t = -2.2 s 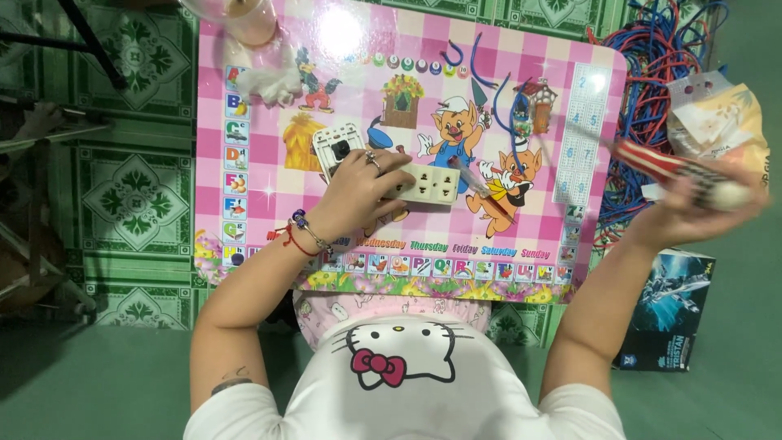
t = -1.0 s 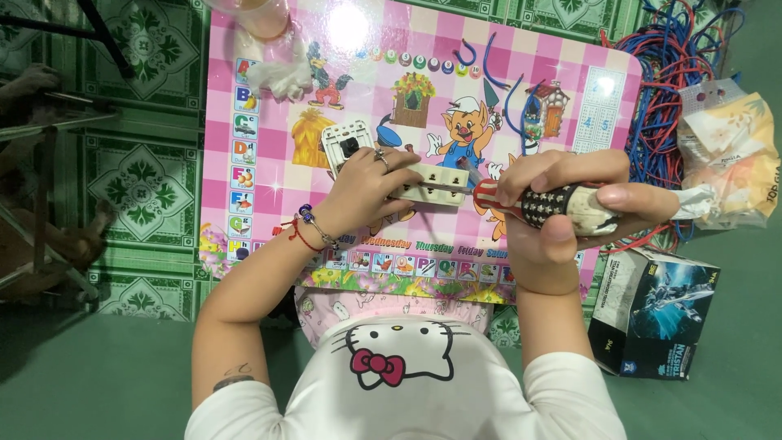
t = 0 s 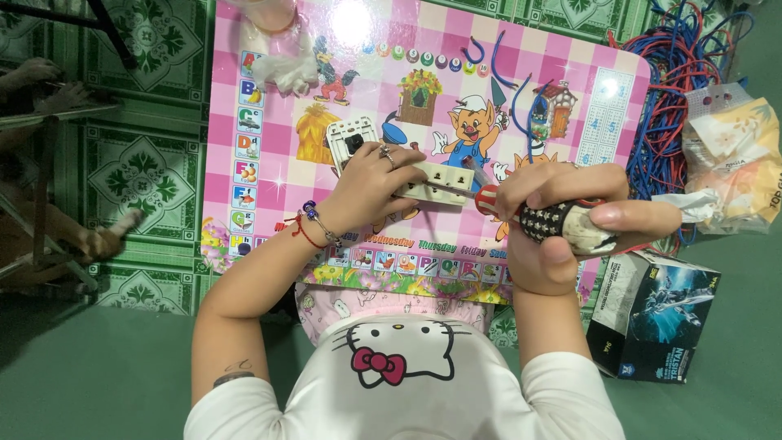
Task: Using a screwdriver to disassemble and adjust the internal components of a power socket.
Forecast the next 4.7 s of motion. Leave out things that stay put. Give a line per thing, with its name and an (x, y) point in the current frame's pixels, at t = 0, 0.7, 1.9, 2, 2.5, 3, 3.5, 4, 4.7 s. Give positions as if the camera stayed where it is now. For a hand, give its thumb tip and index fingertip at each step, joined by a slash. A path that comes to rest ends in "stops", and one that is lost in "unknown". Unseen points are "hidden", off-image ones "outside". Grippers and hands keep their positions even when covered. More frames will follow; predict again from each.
stars-and-stripes screwdriver: (513, 207) (500, 216) (488, 204) (480, 206) (492, 200) (488, 196) (499, 197) (504, 195) (498, 190)
cream socket faceplate: (437, 183) (434, 184) (429, 195) (429, 195) (429, 193) (454, 229) (505, 253) (517, 255) (494, 247)
white socket base with wiring: (352, 142) (352, 142) (367, 189) (364, 193) (367, 167) stops
left hand: (417, 201)/(421, 178) (415, 201)/(420, 177) (371, 203)/(387, 122) (370, 202)/(390, 122) (425, 206)/(429, 160) (446, 221)/(441, 124) (492, 206)/(498, 171) (502, 217)/(501, 162) (498, 229)/(503, 163)
right hand: (565, 244)/(603, 216) (536, 265)/(573, 231) (486, 231)/(552, 203) (481, 223)/(543, 205) (492, 221)/(582, 215) (456, 221)/(556, 214) (489, 227)/(578, 186) (489, 252)/(590, 197) (489, 256)/(571, 195)

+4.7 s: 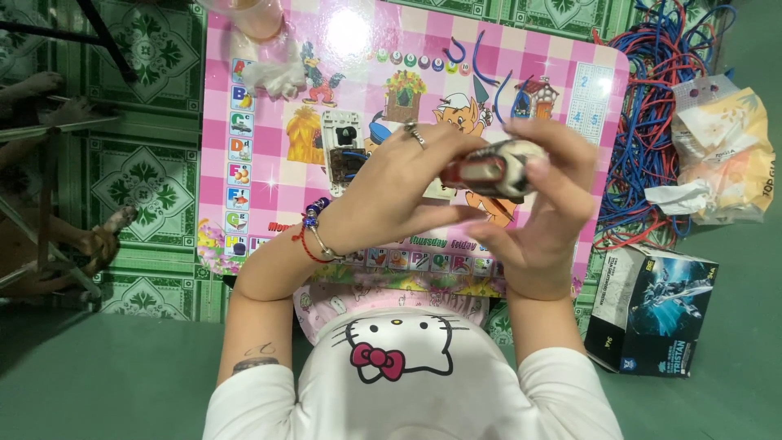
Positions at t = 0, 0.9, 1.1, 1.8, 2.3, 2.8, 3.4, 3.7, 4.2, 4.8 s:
stars-and-stripes screwdriver: (477, 171) (474, 184) (475, 178) (486, 176) (480, 187) (493, 190) (486, 200) (484, 200) (481, 206) (464, 210)
cream socket faceplate: (435, 188) (428, 184) (425, 180) (438, 187) (431, 191) (395, 192) (359, 193) (372, 192) (380, 188) (426, 179)
left hand: (482, 213)/(482, 148) (465, 189)/(495, 149) (489, 197)/(475, 146) (480, 186)/(481, 161) (463, 196)/(492, 156) (499, 237)/(502, 158) (489, 196)/(494, 158) (494, 219)/(493, 171) (502, 212)/(493, 192) (402, 189)/(419, 158)
right hand: (467, 233)/(537, 166) (474, 216)/(554, 180) (494, 230)/(537, 161) (516, 207)/(559, 128) (501, 213)/(562, 176) (481, 224)/(540, 189) (472, 244)/(526, 200) (470, 229)/(516, 204) (471, 231)/(503, 207) (465, 229)/(501, 195)

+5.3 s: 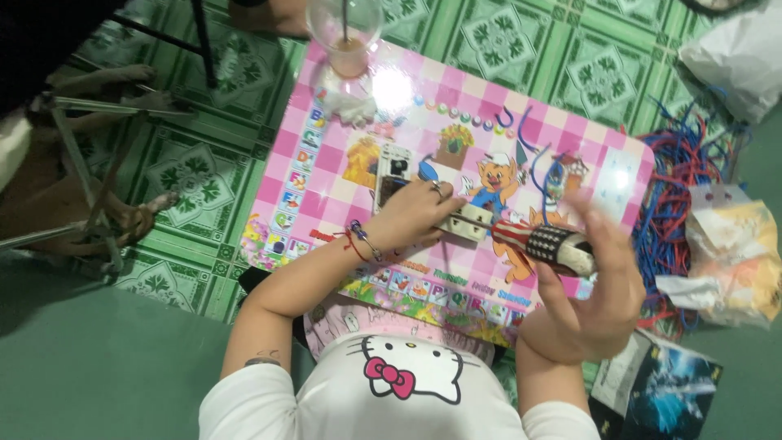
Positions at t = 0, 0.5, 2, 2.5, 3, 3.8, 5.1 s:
stars-and-stripes screwdriver: (523, 238) (525, 196) (667, 288) (666, 295) (652, 288) (636, 277) (608, 269)
cream socket faceplate: (464, 221) (466, 225) (447, 215) (447, 215) (459, 222) stops
left hand: (444, 229)/(461, 204) (441, 232)/(461, 204) (454, 199)/(469, 183) (474, 166)/(476, 162) (462, 226)/(468, 221) (461, 227)/(469, 222) (464, 225)/(463, 223)
right hand: (545, 261)/(589, 218) (532, 201)/(548, 166) (705, 317)/outside (690, 319)/outside (652, 308)/(770, 316) (631, 290)/(748, 302) (616, 278)/(705, 294)

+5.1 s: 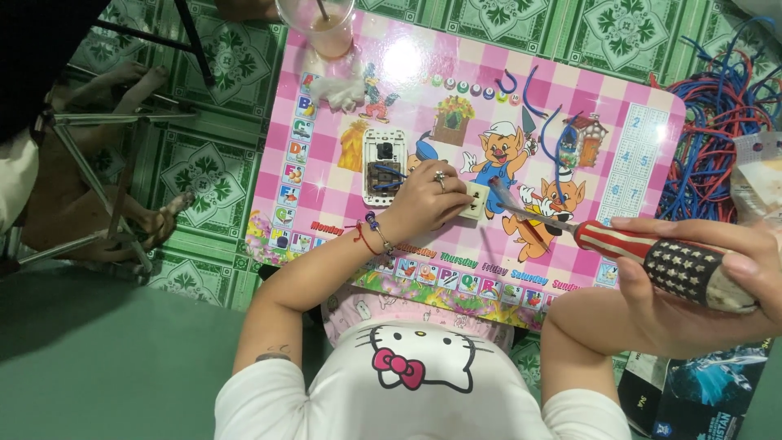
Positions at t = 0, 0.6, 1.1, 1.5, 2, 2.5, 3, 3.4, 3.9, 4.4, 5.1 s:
stars-and-stripes screwdriver: (617, 244) (612, 241) (595, 224) (562, 210) (554, 207) (550, 207) (540, 205) (522, 206) (527, 198) (530, 209) (539, 200)
left hand: (471, 202)/(469, 201) (471, 212)/(465, 202) (461, 228)/(465, 189) (465, 221)/(465, 193) (465, 219)/(463, 194) (464, 218)/(460, 195) (474, 220)/(463, 196) (474, 224)/(469, 186) (473, 215)/(473, 183) (474, 217)/(472, 184) (475, 222)/(471, 183)
right hand: (628, 253)/(731, 268) (628, 252)/(727, 262) (608, 231)/(694, 237) (553, 214)/(642, 205) (546, 215)/(624, 207) (537, 210)/(615, 208) (520, 214)/(629, 187) (532, 216)/(613, 190) (549, 214)/(613, 173) (579, 228)/(633, 202) (587, 211)/(633, 173)

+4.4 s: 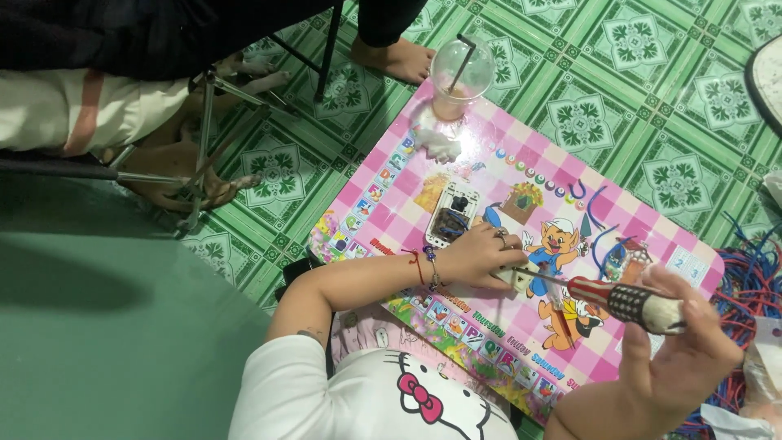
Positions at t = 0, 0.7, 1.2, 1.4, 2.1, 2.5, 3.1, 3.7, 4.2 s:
stars-and-stripes screwdriver: (595, 292) (603, 288) (600, 297) (594, 291) (598, 297) (611, 302) (610, 295) (606, 300) (597, 318)
right hand: (633, 323)/(693, 313) (642, 313)/(697, 290) (609, 311)/(697, 324) (626, 321)/(678, 318) (624, 325)/(693, 327) (615, 312)/(720, 334) (604, 308)/(692, 315) (613, 349)/(679, 326) (593, 358)/(652, 355)

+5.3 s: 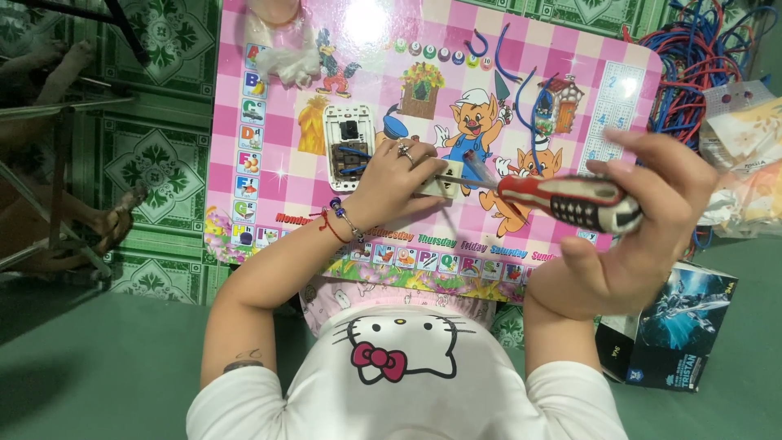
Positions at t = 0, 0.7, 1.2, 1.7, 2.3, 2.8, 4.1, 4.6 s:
stars-and-stripes screwdriver: (533, 193) (528, 203) (524, 212) (534, 198) (519, 213) (523, 189) stops
right hand: (572, 247)/(621, 167) (537, 264)/(604, 184) (537, 229)/(617, 227) (535, 221)/(629, 178) (524, 237)/(587, 207) (543, 209)/(595, 186) (546, 201)/(601, 158) (545, 200)/(602, 159)

